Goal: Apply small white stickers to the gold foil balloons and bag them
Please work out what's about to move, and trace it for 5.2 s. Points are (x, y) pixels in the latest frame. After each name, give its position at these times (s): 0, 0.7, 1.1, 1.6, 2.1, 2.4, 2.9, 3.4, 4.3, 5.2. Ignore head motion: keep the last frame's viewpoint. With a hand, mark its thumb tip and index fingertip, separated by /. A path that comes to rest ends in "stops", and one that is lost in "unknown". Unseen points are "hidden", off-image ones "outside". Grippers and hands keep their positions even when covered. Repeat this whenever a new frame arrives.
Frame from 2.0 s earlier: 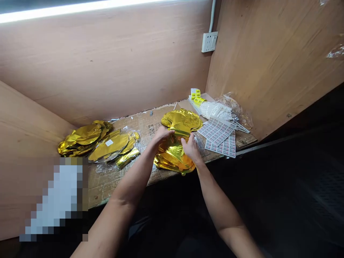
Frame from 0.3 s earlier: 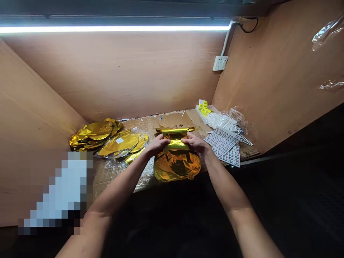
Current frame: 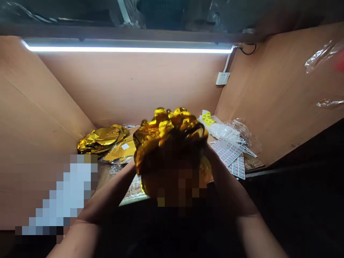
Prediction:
stack of large gold foil balloons: (178, 164) (173, 182) (182, 155) (120, 124) (106, 135) stops
stack of small gold foil balloons: (123, 149) (123, 149) (123, 149) (123, 149) (123, 149) (130, 151) (170, 176) (177, 179) (181, 168) (179, 176)
clear plastic bag: (124, 148) (124, 148) (124, 148) (124, 148) (124, 148) (131, 150) (171, 178) (179, 182) (181, 171) (178, 180)

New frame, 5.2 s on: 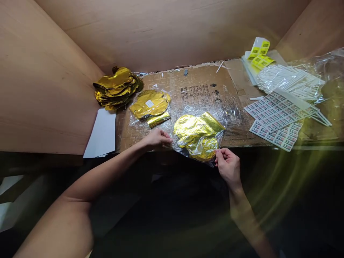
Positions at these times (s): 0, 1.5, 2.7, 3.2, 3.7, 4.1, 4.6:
stack of small gold foil balloons: (198, 135) (179, 135) (209, 127) (207, 126) (194, 119) (191, 121) (189, 123)
clear plastic bag: (197, 138) (195, 130) (206, 126) (203, 116) (210, 113) (221, 121) (192, 130)
left hand: (174, 142)/(169, 141) (186, 131)/(185, 112) (200, 133)/(204, 130) (205, 122)/(206, 119) (192, 125)/(194, 120) (188, 104)/(180, 99) (184, 104)/(179, 106)
right hand: (216, 149)/(216, 155) (182, 147)/(194, 153) (219, 134)/(213, 129) (211, 118)/(209, 117) (225, 93)/(231, 92) (247, 116)/(247, 114) (207, 118)/(212, 111)

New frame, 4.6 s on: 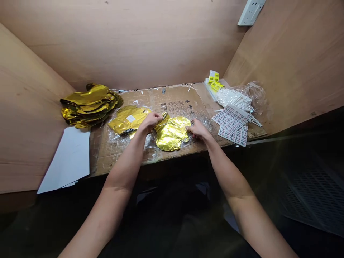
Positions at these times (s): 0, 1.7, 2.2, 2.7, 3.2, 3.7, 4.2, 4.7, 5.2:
stack of small gold foil balloons: (172, 133) (187, 124) (183, 122) (182, 117) stops
sheet of small white stickers: (231, 120) (231, 120) (231, 120) (224, 123) (212, 129) (177, 150) (168, 152) (166, 154) (165, 154)
right hand: (186, 129)/(189, 123) (201, 124)/(204, 125) (194, 121)/(197, 124) unknown

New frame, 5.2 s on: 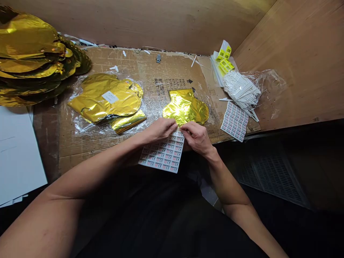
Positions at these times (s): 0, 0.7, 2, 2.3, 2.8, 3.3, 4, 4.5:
stack of small gold foil balloons: (185, 108) (185, 108) (185, 111) (190, 118) (189, 120) (199, 109) (202, 104) (202, 104)
sheet of small white stickers: (163, 151) (164, 151) (159, 150) (155, 146) (157, 151) (160, 148) (176, 143) (177, 138)
left hand: (176, 126)/(172, 132) (177, 126)/(173, 131) (173, 128)/(173, 130) (173, 125)/(170, 127) (176, 132)/(176, 134) (177, 127)/(174, 129) (178, 121)/(169, 125) (179, 119)/(169, 124)
right hand: (182, 130)/(180, 132) (182, 131)/(178, 131) (197, 107)/(202, 107) (201, 120)/(203, 122) (190, 121)/(196, 126) (197, 112)/(199, 110) (189, 130)/(193, 135) (190, 128)/(193, 133)

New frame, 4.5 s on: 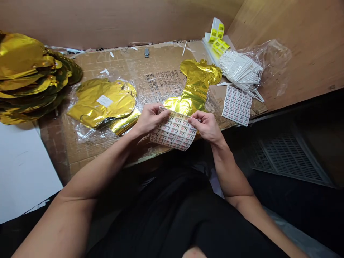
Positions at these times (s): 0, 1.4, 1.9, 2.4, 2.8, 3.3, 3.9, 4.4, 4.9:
stack of small gold foil balloons: (194, 90) (194, 90) (194, 90) (190, 93) (192, 95) (197, 95) (197, 95) (193, 98) (191, 100)
sheet of small white stickers: (174, 130) (175, 133) (158, 140) (158, 145) (165, 151) (170, 140) (172, 147) (172, 160) (176, 156)
left hand: (173, 111)/(165, 118) (174, 114)/(170, 119) (169, 124)/(164, 123) (168, 128)/(174, 120) (177, 135)/(186, 125) (170, 120)/(163, 122) (165, 129)/(162, 134) (180, 144)/(184, 141) (180, 140)/(181, 138)
right hand: (186, 119)/(191, 124) (188, 122)/(185, 122) (192, 114)/(193, 116) (185, 121)/(191, 121) (188, 112)/(196, 118) (197, 116)/(191, 112) (198, 125)/(196, 127) (188, 118)/(192, 119) (206, 87)/(208, 94)

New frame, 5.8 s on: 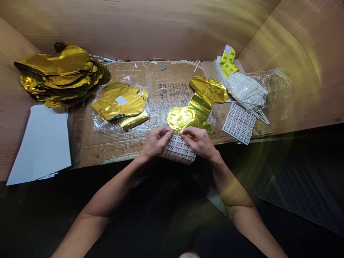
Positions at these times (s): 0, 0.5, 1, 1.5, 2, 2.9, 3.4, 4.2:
sheet of small white stickers: (178, 148) (178, 149) (175, 154) (170, 161) (177, 154) (175, 153) (174, 154) (181, 155)
left hand: (174, 132)/(172, 136) (174, 134)/(173, 137) (174, 138)/(174, 141) (179, 149)/(179, 149) (176, 141)/(178, 142) (171, 132)/(167, 142) (172, 133)/(168, 143) (178, 145)/(184, 140)
right hand: (182, 136)/(181, 137) (182, 137)/(182, 137) (190, 131)/(191, 133) (187, 130)/(190, 130) unknown

